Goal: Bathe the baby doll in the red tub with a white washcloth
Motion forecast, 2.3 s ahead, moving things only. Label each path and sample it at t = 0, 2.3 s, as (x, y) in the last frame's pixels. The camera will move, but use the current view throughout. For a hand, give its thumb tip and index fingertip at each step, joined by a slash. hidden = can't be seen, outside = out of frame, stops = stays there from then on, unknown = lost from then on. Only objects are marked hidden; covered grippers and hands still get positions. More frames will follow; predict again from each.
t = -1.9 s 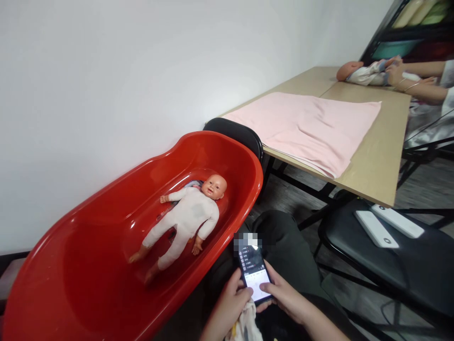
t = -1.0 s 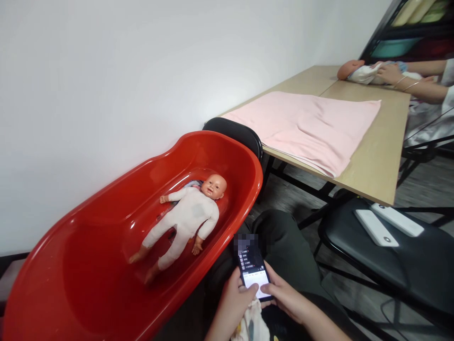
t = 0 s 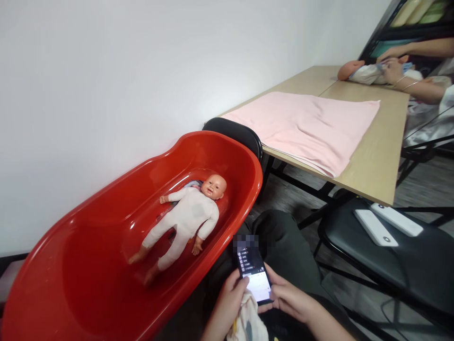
right hand: (267, 298)/(249, 260) (260, 259)/(250, 270)

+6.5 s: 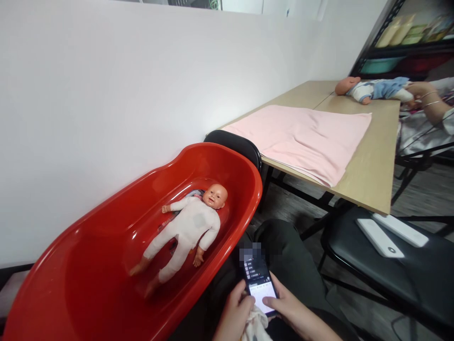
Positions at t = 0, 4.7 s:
left hand: (255, 300)/(257, 283) (248, 290)/(246, 282)
right hand: (262, 302)/(255, 270) (277, 318)/(251, 273)

